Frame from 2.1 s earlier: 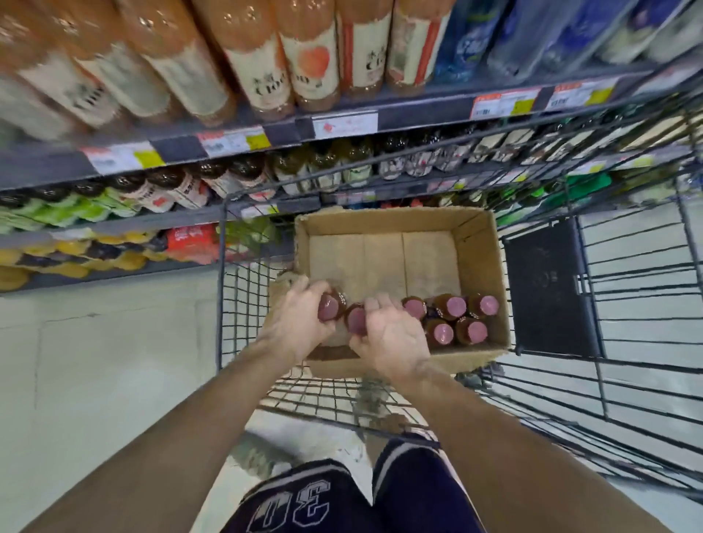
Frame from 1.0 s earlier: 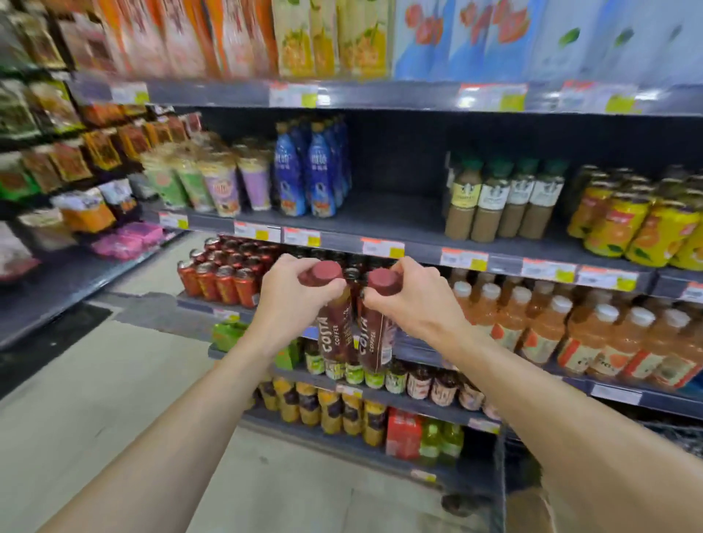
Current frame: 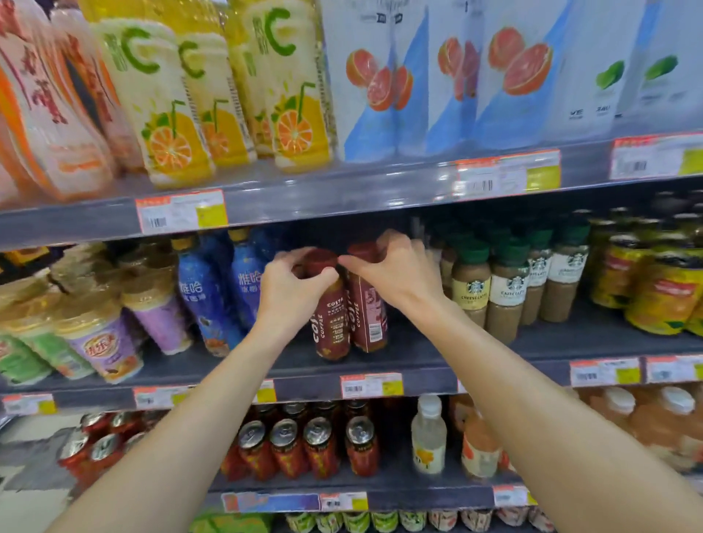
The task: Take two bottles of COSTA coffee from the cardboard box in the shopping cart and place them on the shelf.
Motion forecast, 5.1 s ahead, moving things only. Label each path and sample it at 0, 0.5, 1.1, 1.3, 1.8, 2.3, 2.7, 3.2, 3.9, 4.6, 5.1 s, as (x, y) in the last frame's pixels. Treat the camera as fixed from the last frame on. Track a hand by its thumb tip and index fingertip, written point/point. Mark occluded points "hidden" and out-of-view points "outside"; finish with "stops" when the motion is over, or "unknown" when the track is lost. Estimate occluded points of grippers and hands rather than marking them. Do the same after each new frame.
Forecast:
dark red COSTA coffee bottle: (327, 307) (329, 305) (322, 305) (326, 304) (327, 303) (329, 301) (330, 300) (339, 292) (370, 265) (375, 261) (374, 270)
dark red COSTA coffee bottle: (367, 299) (367, 301) (371, 297) (374, 296) (389, 276) (406, 264) stops
left hand: (333, 270)/(333, 252) (340, 287)/(326, 263) (346, 330)/(326, 308) (348, 330)/(327, 312) (348, 328)/(326, 311) (349, 326)/(327, 314) (350, 325)/(329, 312) (358, 316)/(335, 302) (386, 288)/(361, 276) (388, 295)/(361, 276) (343, 344)/(325, 324)
right hand: (339, 256)/(374, 249) (355, 266)/(367, 264) (350, 337)/(389, 313) (359, 336)/(392, 317) (379, 309)/(404, 299) (397, 293)/(421, 291) (396, 293)/(424, 292) (368, 324)/(399, 320) (349, 354)/(395, 317) (350, 354)/(398, 318) (352, 366)/(388, 326)

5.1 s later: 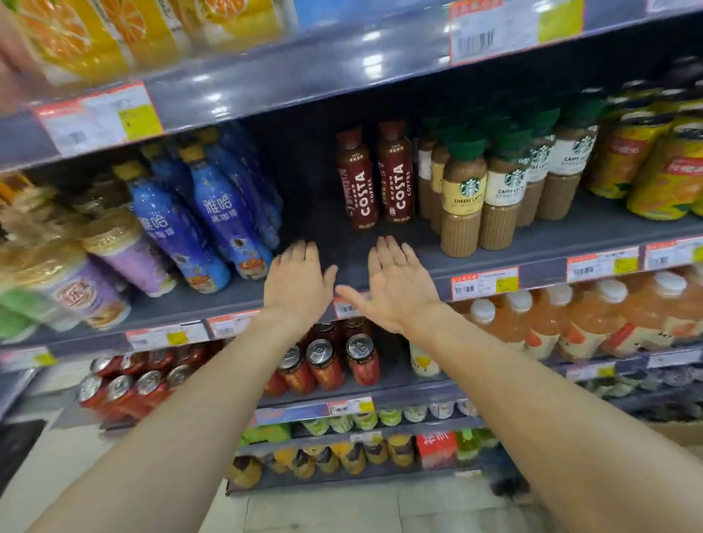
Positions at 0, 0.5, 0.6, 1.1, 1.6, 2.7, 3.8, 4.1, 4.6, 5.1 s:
left hand: (331, 267)/(309, 249) (327, 511)/(284, 457) outside/(303, 511) outside outside outside outside outside outside outside
right hand: (342, 287)/(377, 244) outside/(383, 445) outside/(407, 497) outside outside outside outside outside outside outside

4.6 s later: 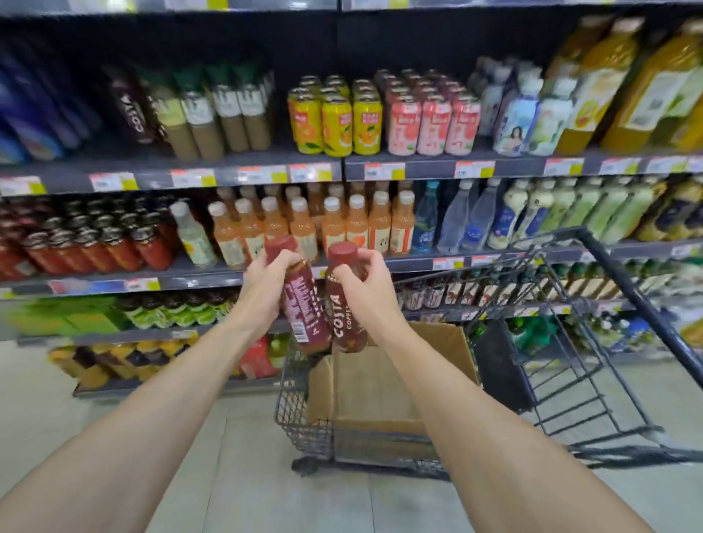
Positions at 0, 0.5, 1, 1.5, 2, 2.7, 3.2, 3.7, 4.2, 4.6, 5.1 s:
dark red COSTA coffee bottle: (299, 297) (45, 250) outside (12, 103) (62, 114) (78, 121) (83, 121) (85, 120) (102, 121) (124, 117) (134, 112)
dark red COSTA coffee bottle: (346, 299) (102, 247) (5, 176) (58, 97) (104, 118) (121, 122) (160, 119) stops
left hand: (304, 253)/(299, 254) (55, 209)/(46, 197) outside outside (57, 85)/(57, 77) (83, 135)/(70, 122) (88, 137)/(78, 123) (89, 136)/(81, 121) (106, 137)/(98, 129) (128, 133)/(120, 124) (140, 129)/(131, 121)
right hand: (336, 263)/(348, 252) (71, 202)/(85, 191) outside (19, 55)/(34, 43) (80, 87)/(88, 72) (92, 139)/(121, 128) (137, 137)/(158, 129) (146, 134)/(159, 128) (138, 143)/(157, 142) (102, 153)/(157, 168) (106, 159)/(161, 172)

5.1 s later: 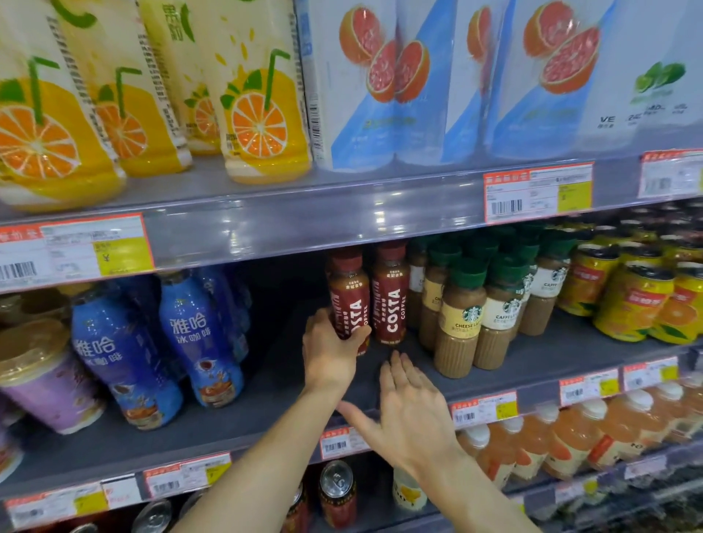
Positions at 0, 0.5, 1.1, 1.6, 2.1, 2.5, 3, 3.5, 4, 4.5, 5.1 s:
dark red COSTA coffee bottle: (349, 299) (349, 293) (344, 285) stops
left hand: (366, 325)/(341, 311) (368, 320)/(341, 310) (330, 397)/(300, 375) outside outside outside outside outside outside outside outside
right hand: (343, 396)/(393, 387) (347, 390)/(393, 390) (348, 422)/(375, 363) outside outside outside outside outside outside outside outside

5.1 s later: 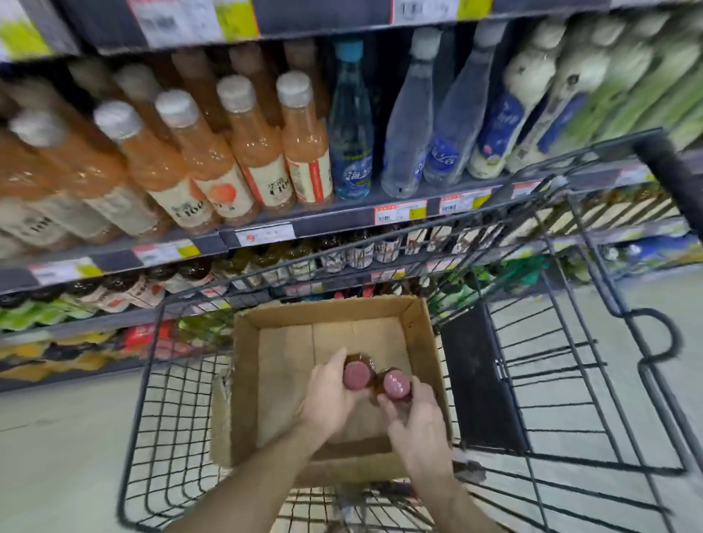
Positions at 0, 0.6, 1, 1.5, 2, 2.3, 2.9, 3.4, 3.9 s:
dark red COSTA coffee bottle: (357, 373) (254, 430) hidden hidden hidden hidden hidden hidden outside
dark red COSTA coffee bottle: (393, 385) (362, 431) hidden hidden hidden hidden outside outside outside
left hand: (372, 392)/(362, 364) (299, 454)/(251, 369) unknown
right hand: (384, 402)/(405, 377) (329, 441)/(379, 363) unknown

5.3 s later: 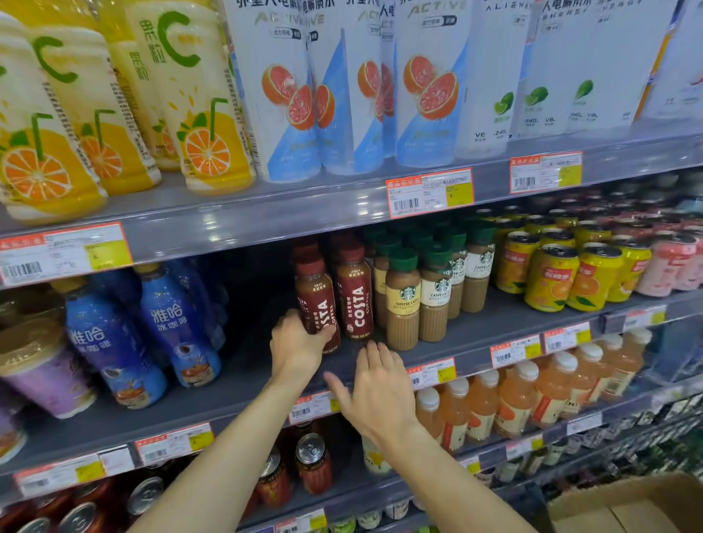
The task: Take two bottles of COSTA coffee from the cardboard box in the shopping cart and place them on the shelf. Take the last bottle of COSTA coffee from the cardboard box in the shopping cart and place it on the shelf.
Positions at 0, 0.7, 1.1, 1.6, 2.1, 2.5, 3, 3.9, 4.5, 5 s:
dark red COSTA coffee bottle: (316, 304) (321, 295) (330, 302) stops
left hand: (332, 325)/(310, 319) (341, 325)/(311, 322) (364, 429)/(329, 399) outside outside outside outside outside outside outside
right hand: (332, 367)/(369, 364) (335, 381)/(364, 349) (370, 436)/(371, 383) outside outside outside outside outside outside outside

